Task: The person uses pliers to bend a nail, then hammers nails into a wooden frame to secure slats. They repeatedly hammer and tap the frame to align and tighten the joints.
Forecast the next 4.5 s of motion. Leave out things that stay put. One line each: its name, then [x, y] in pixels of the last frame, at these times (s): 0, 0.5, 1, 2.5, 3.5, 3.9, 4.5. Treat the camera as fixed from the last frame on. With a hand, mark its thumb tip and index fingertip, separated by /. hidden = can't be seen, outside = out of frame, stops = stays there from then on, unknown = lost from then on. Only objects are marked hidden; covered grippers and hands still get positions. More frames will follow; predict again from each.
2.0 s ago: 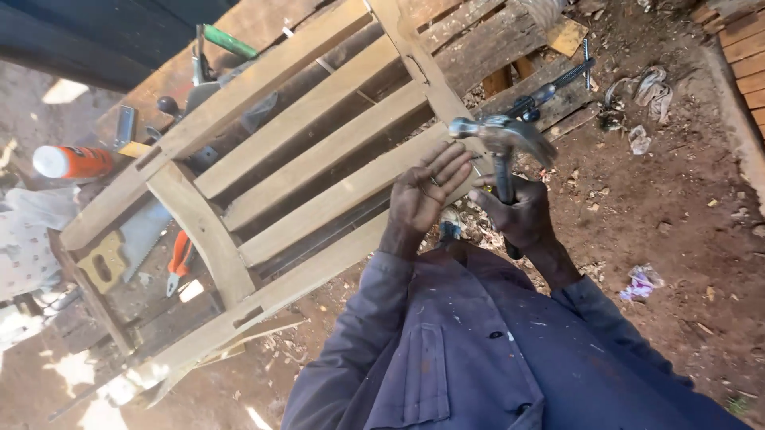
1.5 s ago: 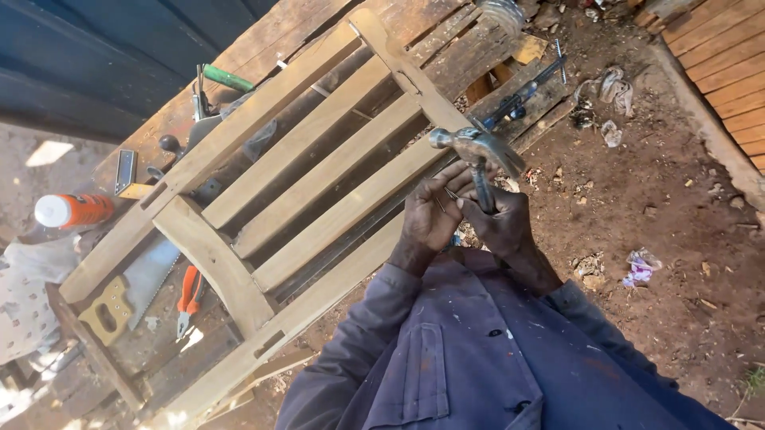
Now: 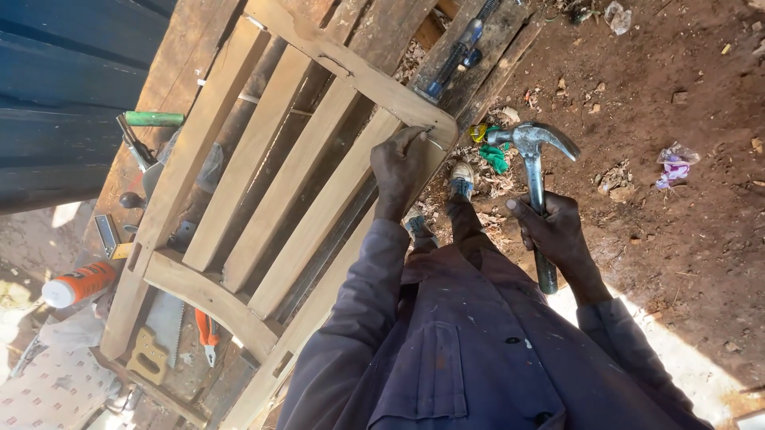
steel claw hammer: [535, 189] [520, 197] [523, 208] [454, 165] [449, 163] [448, 170] [451, 164]
small steel nail: [427, 129] [426, 130] [430, 131] [423, 133] [412, 131] stops
left hand: [425, 136]/[427, 129] [418, 132]/[420, 126] [426, 137]/[429, 132] [428, 138]/[427, 132] [410, 132]/[415, 119] stops
right hand: [515, 203]/[514, 209] [503, 207]/[504, 225] [504, 218]/[505, 235] [460, 184]/[454, 153] [452, 182]/[447, 153] [446, 181]/[442, 155] [457, 178]/[453, 157]

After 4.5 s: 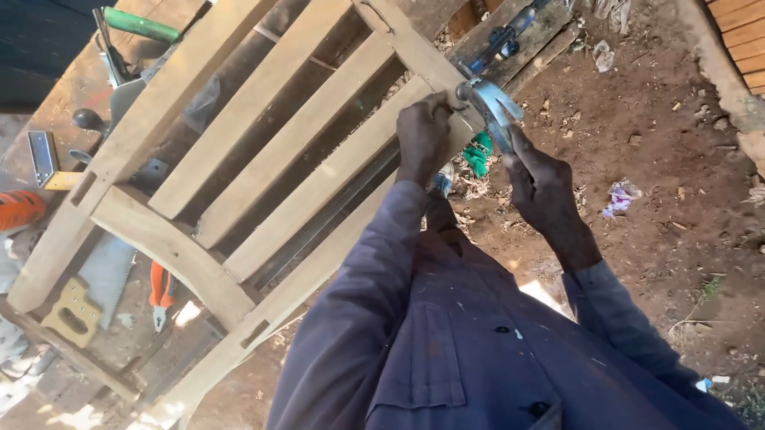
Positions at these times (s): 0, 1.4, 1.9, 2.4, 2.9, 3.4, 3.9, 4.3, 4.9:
steel claw hammer: [504, 141] [511, 135] [499, 143] [505, 137] [528, 151] [485, 160] [481, 164] [506, 166] [530, 173]
small steel nail: hidden hidden hidden hidden hidden [450, 170] [453, 173] [483, 176] [497, 183]
left hand: [445, 105]/[455, 97] [442, 106]/[451, 95] [443, 104]/[450, 94] [443, 104]/[452, 94] [429, 102]/[435, 82] [438, 157]/[453, 119] [451, 166]/[467, 130] [481, 179]/[476, 175] [498, 180]/[491, 182]
right hand: [509, 156]/[507, 134] [512, 153]/[510, 130] [501, 152]/[501, 132] [508, 153]/[504, 128] [503, 168]/[497, 172] [455, 170]/[454, 167] [460, 176]/[458, 178] [479, 181]/[479, 179] [501, 180]/[500, 183]

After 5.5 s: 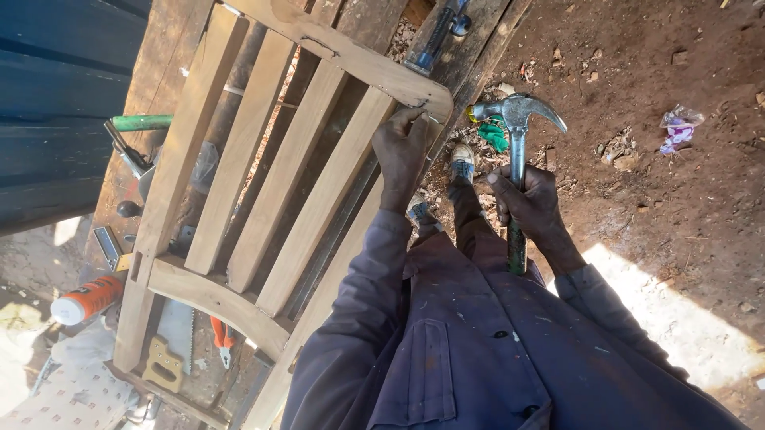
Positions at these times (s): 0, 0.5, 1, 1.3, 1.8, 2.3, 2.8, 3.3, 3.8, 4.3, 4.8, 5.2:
steel claw hammer: [518, 165] [524, 168] [519, 156] [491, 160] [477, 150] [477, 134] [473, 148] [463, 138] [478, 143] [470, 145] [474, 147] [421, 160]
left hand: [425, 116]/[428, 111] [432, 111]/[434, 106] [434, 117]/[434, 111] [433, 118]/[435, 112] [435, 116]/[436, 108] [403, 121]/[401, 136] [400, 120]/[400, 144] [397, 117]/[398, 141] [401, 121]/[400, 142] [400, 121]/[398, 143] [399, 118]/[393, 142] [390, 148]/[392, 182]
right hand: [494, 177]/[492, 181] [500, 179]/[500, 186] [509, 185]/[505, 172] [498, 181]/[499, 213] [477, 172]/[495, 183] [486, 159]/[493, 177] [477, 166]/[494, 176] [471, 157]/[482, 182] [478, 169]/[489, 182] [478, 162]/[497, 174] [476, 174]/[490, 178] [431, 190]/[444, 192]

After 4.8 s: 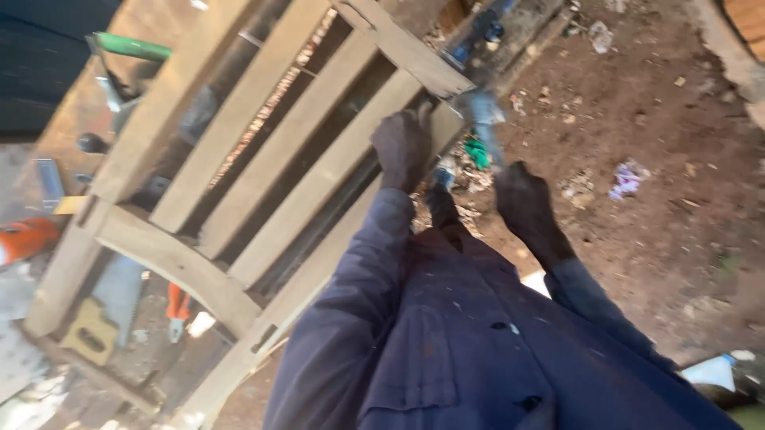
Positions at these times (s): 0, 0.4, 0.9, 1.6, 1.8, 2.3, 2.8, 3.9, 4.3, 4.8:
steel claw hammer: [494, 152] [458, 150] [391, 197] [393, 192] [393, 192] [396, 191] [395, 192] [393, 195] [393, 196] [390, 178]
left hand: [433, 107]/[417, 131] [439, 131]/[429, 165] [379, 164]/[391, 185] [383, 163]/[389, 184] [384, 162]/[390, 182] [387, 166]/[392, 182] [386, 168]/[387, 179] [386, 166]/[389, 181] [382, 170]/[387, 187] [368, 164]/[383, 170]
right hand: [491, 178]/[503, 185] [464, 181]/[472, 187] [484, 136]/[454, 113] [479, 133]/[452, 106] [463, 136]/[443, 114] [457, 152]/[435, 126] [455, 158]/[447, 131] [460, 169]/[447, 134] [458, 183]/[446, 160] outside

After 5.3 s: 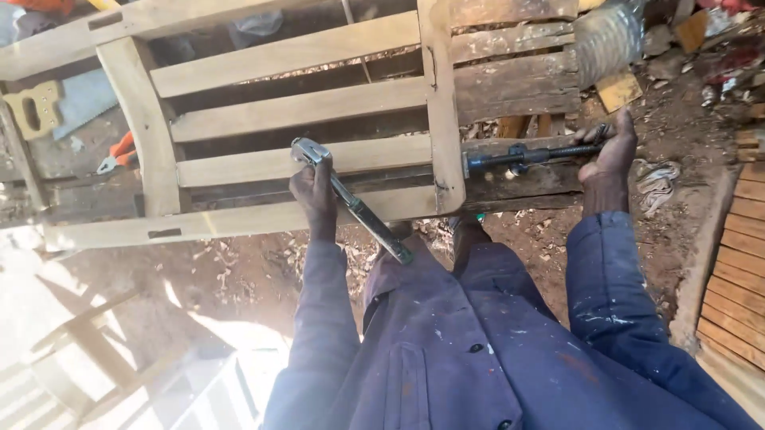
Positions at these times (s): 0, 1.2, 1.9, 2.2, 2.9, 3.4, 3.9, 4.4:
steel claw hammer: [348, 198] [348, 199] [357, 198] [354, 200] [353, 203] [354, 205] [358, 207] [358, 220]
long bar clamp with blue screw head: [520, 158] [511, 153] [529, 159] [523, 160] [513, 160] [515, 159] [521, 165] [520, 182]
left hand: [327, 157]/[324, 188] [324, 158]/[326, 178] [339, 157]/[338, 182] [337, 156]/[334, 184] [334, 161]/[331, 184] [335, 163]/[330, 185] [340, 166]/[336, 190] [346, 179]/[342, 194]
right hand: [625, 107]/[605, 129] [626, 117]/[599, 124] [580, 149]/[581, 169] [564, 131]/[575, 153] [600, 148]/[605, 137] [603, 148]/[588, 141] [584, 124]/[581, 143] [582, 151]/[589, 147]

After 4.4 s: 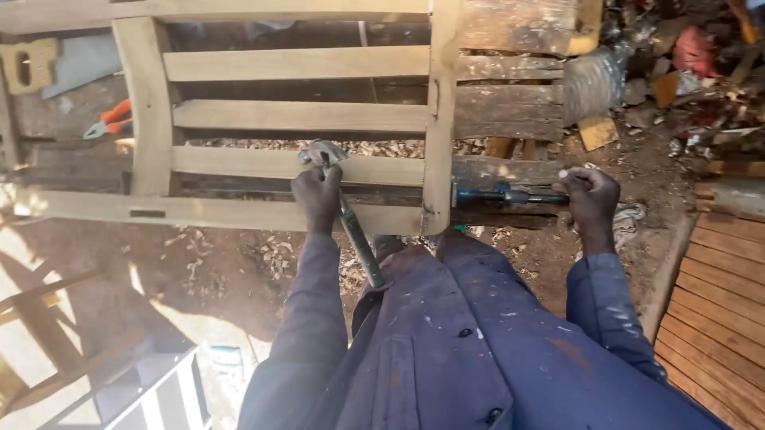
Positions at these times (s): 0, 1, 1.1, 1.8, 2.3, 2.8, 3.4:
steel claw hammer: [345, 211] [346, 209] [345, 210] [347, 211] [346, 211] [348, 212] [484, 72]
left hand: [339, 169]/[333, 184] [336, 167]/[324, 188] [335, 167]/[324, 188] [337, 166]/[325, 189] [335, 166]/[325, 189] [341, 166]/[333, 185] [363, 161]/[380, 174]
right hand: [563, 172]/[569, 169] [634, 161]/[572, 173] [663, 151]/[590, 158] [654, 166]/[590, 179] [632, 150]/[575, 170] [487, 230]/[483, 234] [471, 125]/[479, 141]

